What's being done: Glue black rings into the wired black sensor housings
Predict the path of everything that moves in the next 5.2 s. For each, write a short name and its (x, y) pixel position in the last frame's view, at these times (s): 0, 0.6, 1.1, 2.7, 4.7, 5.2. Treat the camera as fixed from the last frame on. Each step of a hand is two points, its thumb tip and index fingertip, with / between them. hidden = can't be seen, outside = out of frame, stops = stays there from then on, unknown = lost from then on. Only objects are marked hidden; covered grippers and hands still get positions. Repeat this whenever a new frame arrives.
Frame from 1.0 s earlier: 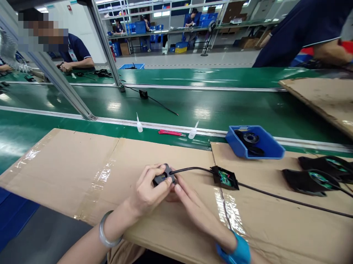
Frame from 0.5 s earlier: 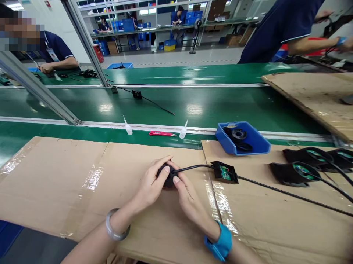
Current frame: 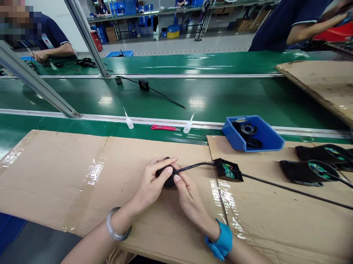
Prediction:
wired black sensor housing: (167, 175) (167, 176) (165, 177) (158, 171) (66, 155) (64, 147)
left hand: (170, 167)/(177, 158) (169, 166)/(178, 163) (170, 166)/(175, 166) (161, 175)/(166, 165) (72, 150)/(68, 144) unknown
right hand: (173, 173)/(165, 159) (170, 173)/(161, 166) (165, 179)/(159, 174) unknown

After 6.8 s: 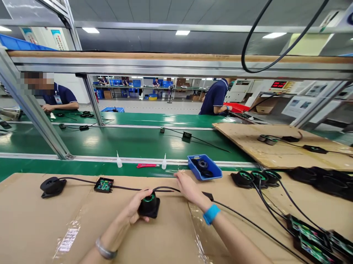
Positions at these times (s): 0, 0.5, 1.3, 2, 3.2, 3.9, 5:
wired black sensor housing: (149, 205) (152, 193) (159, 200) (160, 200) (160, 200) (164, 205) (162, 208)
white glue bottle: (164, 164) (178, 166) (187, 191) (184, 197) (181, 198) (179, 202) (198, 187)
left hand: (155, 189)/(154, 195) (161, 204)/(155, 189) (161, 207)/(161, 194) (159, 207)/(162, 196) (160, 207)/(162, 197) (178, 224)/(167, 205) (172, 225)/(161, 205)
right hand: (175, 178)/(173, 177) (176, 163)/(172, 160) (182, 185)/(182, 188) (177, 196)/(177, 195) (175, 197)/(175, 196) (173, 203)/(173, 196) (196, 186)/(195, 182)

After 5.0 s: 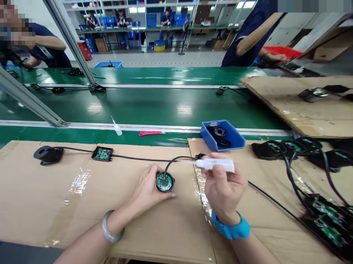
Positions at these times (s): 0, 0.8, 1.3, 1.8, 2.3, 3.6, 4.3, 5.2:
white glue bottle: (216, 165) (177, 132) stops
left hand: (175, 195)/(163, 176) (166, 193)/(165, 170) (166, 192)/(165, 174) (163, 190)/(165, 171) (167, 195)/(165, 169) (162, 186)/(165, 173) (161, 187)/(169, 186) (160, 188)/(169, 185)
right hand: (214, 163)/(212, 157) (174, 129)/(176, 127) (181, 171)/(182, 173) (196, 151)/(200, 158) (215, 136)/(218, 134) (169, 186)/(174, 186) (176, 184)/(174, 181) (180, 184)/(175, 180)

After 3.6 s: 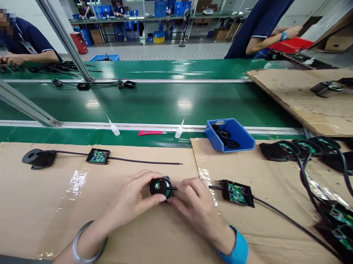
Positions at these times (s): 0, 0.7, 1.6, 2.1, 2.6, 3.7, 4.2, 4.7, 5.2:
wired black sensor housing: (162, 188) (167, 178) (169, 175) (169, 174) (170, 175) (161, 180) (156, 183) (158, 182) (154, 188)
black plastic ring: (158, 187) (164, 181) (165, 180) (166, 180) (166, 182) (161, 184) (161, 186) (162, 185) (160, 188)
left hand: (163, 195)/(166, 180) (163, 197)/(171, 195) (161, 197)/(171, 194) (163, 197)/(171, 195) (167, 198)/(170, 198) (157, 200)/(167, 184) (164, 179)/(172, 176) (169, 178)/(172, 181) (161, 165)/(168, 174)
right hand: (171, 194)/(177, 193) (179, 192)/(176, 189) (183, 192)/(178, 187) (188, 192)/(178, 189) (189, 190)/(179, 187) (175, 205)/(166, 200) (168, 206)/(162, 199) (170, 207)/(160, 202) (171, 201)/(162, 198)

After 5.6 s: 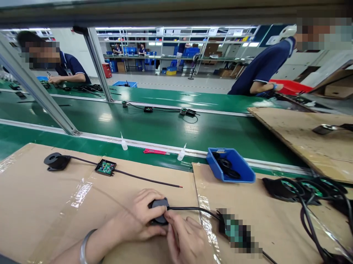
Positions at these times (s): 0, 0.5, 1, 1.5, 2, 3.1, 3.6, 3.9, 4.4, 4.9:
wired black sensor housing: (159, 212) (160, 210) (75, 195) (50, 179) hidden (49, 174) stops
wired black sensor housing: (281, 188) (281, 188) (283, 188) (284, 187) (285, 186) (153, 207) (151, 197) (154, 197) stops
white glue bottle: (181, 154) (181, 154) (181, 154) (181, 154) (181, 154) (181, 154) (182, 153) (196, 185) (199, 204) (187, 213)
black plastic ring: (159, 210) (160, 207) (68, 196) (47, 178) hidden (43, 172) stops
left hand: (168, 232)/(166, 214) (166, 222)/(165, 209) (70, 203)/(77, 196) (47, 181)/(49, 177) (123, 180)/(126, 169) (161, 201)/(158, 198) (155, 207)/(157, 188) (162, 219)/(159, 189) (162, 212)/(161, 190) (158, 205)/(162, 192)

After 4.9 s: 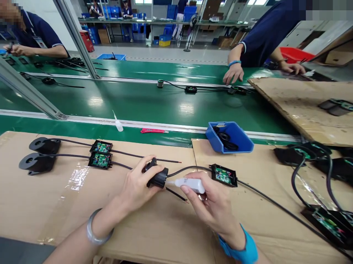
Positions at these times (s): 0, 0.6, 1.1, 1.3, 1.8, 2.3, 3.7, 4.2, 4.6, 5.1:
wired black sensor housing: (156, 175) (156, 174) (156, 174) (158, 176) (165, 186) (165, 187) (165, 186) (166, 208) (162, 202) (162, 204)
white glue bottle: (189, 185) (189, 188) (189, 191) (201, 186) (188, 199) (187, 200) (219, 167) (181, 128) (179, 129) (178, 130)
left hand: (159, 181)/(163, 168) (161, 179)/(164, 168) (158, 177)/(163, 167) (169, 187)/(160, 167) (178, 201)/(165, 181) (178, 201)/(164, 182) (174, 202)/(171, 173) (169, 225)/(169, 200) (169, 218)/(164, 195) (170, 236)/(165, 187)
right hand: (184, 185)/(185, 184) (184, 188)/(185, 188) (184, 190)/(184, 189) (198, 186)/(196, 183) (185, 196)/(182, 189) (182, 199)/(181, 190) (216, 169)/(215, 162) (176, 126)/(178, 127) (175, 131)/(180, 127) (212, 128)/(215, 127)

